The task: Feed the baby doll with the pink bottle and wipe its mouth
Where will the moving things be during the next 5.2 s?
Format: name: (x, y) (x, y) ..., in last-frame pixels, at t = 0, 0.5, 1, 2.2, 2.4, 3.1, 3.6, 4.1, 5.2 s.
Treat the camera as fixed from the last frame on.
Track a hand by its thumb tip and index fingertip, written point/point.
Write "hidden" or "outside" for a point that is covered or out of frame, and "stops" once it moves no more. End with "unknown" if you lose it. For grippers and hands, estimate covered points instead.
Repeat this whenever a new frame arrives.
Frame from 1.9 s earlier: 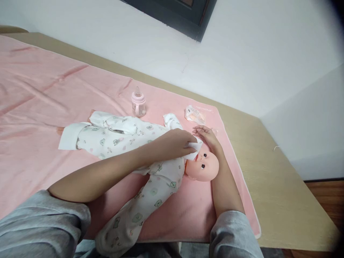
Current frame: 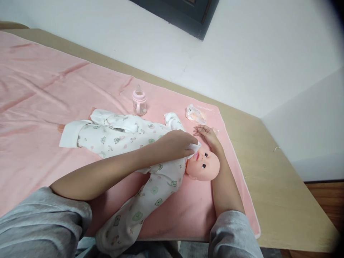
white wipe: (194, 149) (197, 146) (201, 148) (199, 140) (195, 122) (186, 130) (210, 121) (199, 113) (200, 114)
left hand: (188, 149)/(185, 150) (191, 147)/(192, 151) (198, 149)/(198, 154) (194, 140)/(200, 145) (186, 125)/(195, 129) (176, 127)/(175, 136) (151, 89)/(152, 93) (127, 72)/(128, 77) (135, 110)/(141, 93)
right hand: (198, 129)/(196, 128) (198, 129)/(196, 128) (197, 129)/(196, 128) (198, 129)/(196, 128) (202, 127)/(200, 125) (195, 138)/(186, 138) (213, 126)/(213, 119) (204, 114)/(204, 111) (210, 133)/(220, 127)

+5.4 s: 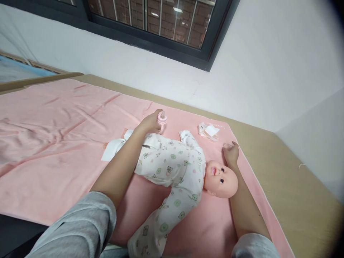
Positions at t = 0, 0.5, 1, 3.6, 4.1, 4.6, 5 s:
pink baby bottle: (162, 120) (163, 114) (197, 124) (241, 147) stops
clear bottle cap: (227, 146) (235, 144) (243, 126) (252, 141) stops
left hand: (160, 129)/(162, 112) (162, 120)/(165, 107) (191, 132)/(200, 117) unknown
right hand: (223, 148)/(232, 142) (228, 141)/(237, 139) (233, 133)/(250, 114) (261, 150)/(267, 148) (257, 156)/(264, 151) (253, 156)/(261, 152) (252, 157)/(260, 152)

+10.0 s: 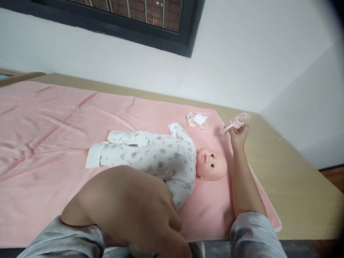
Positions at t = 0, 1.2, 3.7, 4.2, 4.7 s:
pink baby bottle: (233, 125) (193, 131) (140, 116) (141, 118) (142, 118)
clear bottle cap: (244, 118) (209, 123) (224, 136) stops
left hand: (167, 240)/(190, 250) (189, 145)/(200, 118) (142, 124)/(136, 110) (144, 125)/(138, 112) (141, 122)/(133, 104)
right hand: (227, 128)/(239, 122) (186, 153)/(193, 117) (220, 136)/(229, 135) (219, 136)/(231, 133) (227, 132)/(234, 130)

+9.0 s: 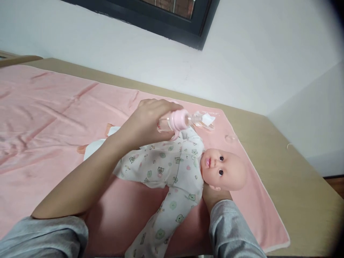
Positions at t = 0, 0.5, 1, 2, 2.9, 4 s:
pink baby bottle: (176, 120) (189, 140) (196, 149) stops
left hand: (171, 130)/(181, 111) (185, 145)/(196, 140) (190, 148)/(197, 147) (193, 150)/(198, 146) stops

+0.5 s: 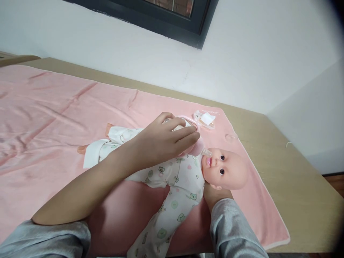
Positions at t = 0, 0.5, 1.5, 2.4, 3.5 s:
pink baby bottle: (190, 139) (196, 148) stops
left hand: (186, 144)/(197, 139) (191, 148)/(198, 147) (194, 149)/(199, 145) stops

